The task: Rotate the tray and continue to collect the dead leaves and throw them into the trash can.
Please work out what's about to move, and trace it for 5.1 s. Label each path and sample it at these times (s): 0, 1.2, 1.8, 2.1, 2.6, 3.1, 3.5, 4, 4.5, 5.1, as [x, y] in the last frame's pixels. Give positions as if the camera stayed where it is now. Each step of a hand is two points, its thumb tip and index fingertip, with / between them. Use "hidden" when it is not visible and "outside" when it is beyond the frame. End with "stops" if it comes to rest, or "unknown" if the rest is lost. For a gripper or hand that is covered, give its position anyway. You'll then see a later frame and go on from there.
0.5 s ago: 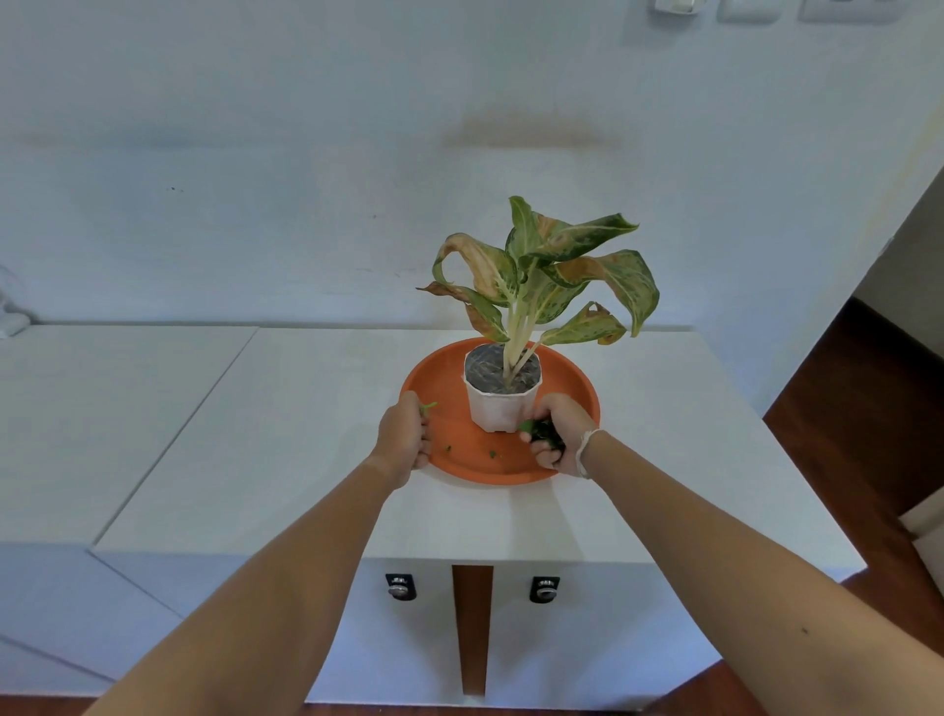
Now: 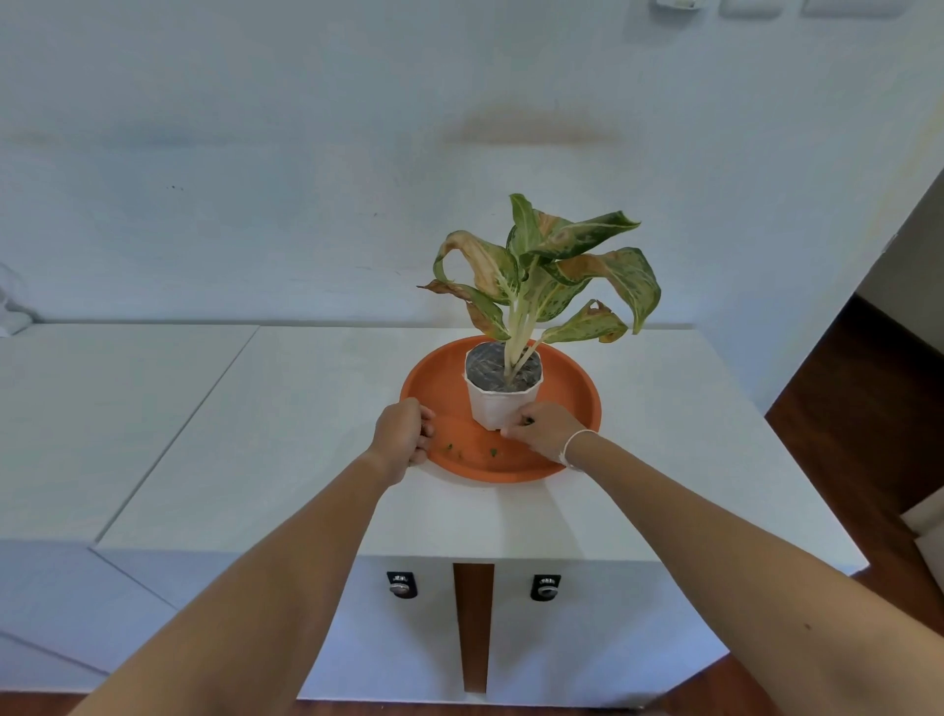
handful of green leaf scraps: [527, 422] [513, 441] [521, 428] [523, 416] [511, 439] [474, 430] [468, 441] [476, 439] [518, 424] hidden
handful of green leaf scraps: hidden hidden [439, 413] [424, 424] [397, 445] [369, 467] hidden hidden hidden hidden
small dark leaf fragment: [450, 447] [450, 447] [450, 447] [450, 447] [450, 447] [450, 447] [452, 456] [458, 454] [489, 425] [726, 516]
left hand: [418, 421]/[431, 419] [444, 430]/[449, 438] [449, 409]/[446, 428] [430, 409]/[428, 418] [391, 435]/[386, 429] [369, 447]/[366, 443] [366, 453]/[364, 451] [363, 462]/[361, 458] [395, 455]/[391, 453] [611, 505]/[609, 504]
right hand: [501, 429]/[511, 436] [507, 438]/[509, 444] [511, 430]/[510, 436] [507, 422]/[507, 432] [494, 418]/[504, 425] [462, 432]/[455, 443] [456, 449]/[452, 447] [465, 446]/[460, 452] [494, 430]/[498, 437] [721, 521]/[728, 534]

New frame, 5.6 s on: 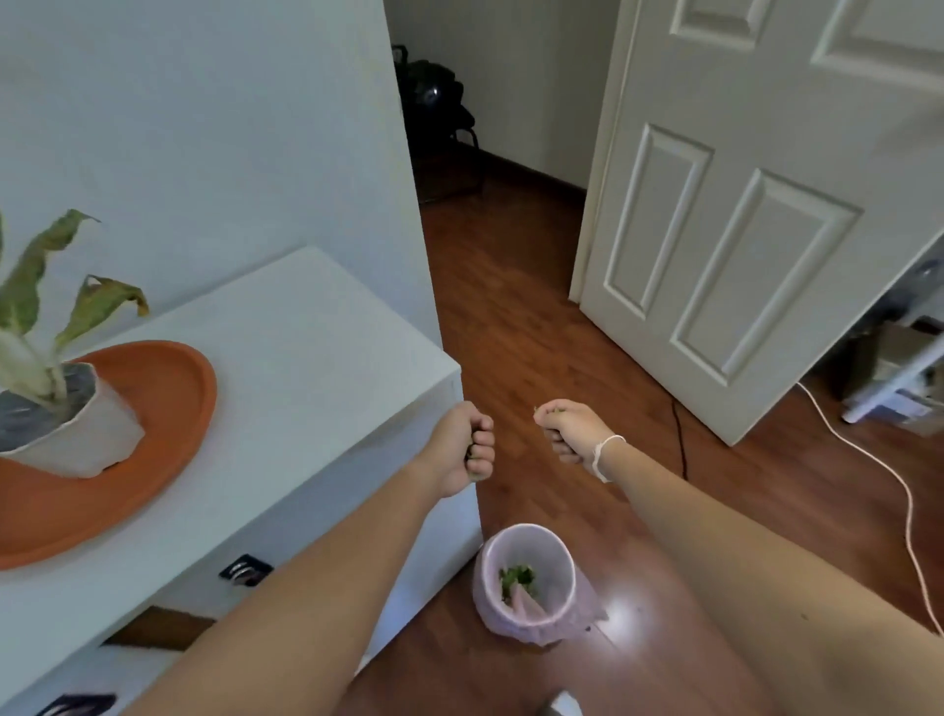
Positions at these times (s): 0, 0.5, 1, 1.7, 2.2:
handful of green leaf scraps: hidden [581, 532] [548, 567] [535, 555] [535, 555]
handful of green leaf scraps: [470, 447] [532, 517] [531, 547] stops
left hand: [478, 432]/[478, 430] [531, 500]/[535, 497] [533, 538]/[524, 553] [525, 531]/[523, 540] [527, 516]/[524, 522]
right hand: [538, 418]/[545, 422] [575, 521]/[578, 519] [552, 562]/[551, 566] [544, 559]/[546, 563] [542, 543]/[551, 547]

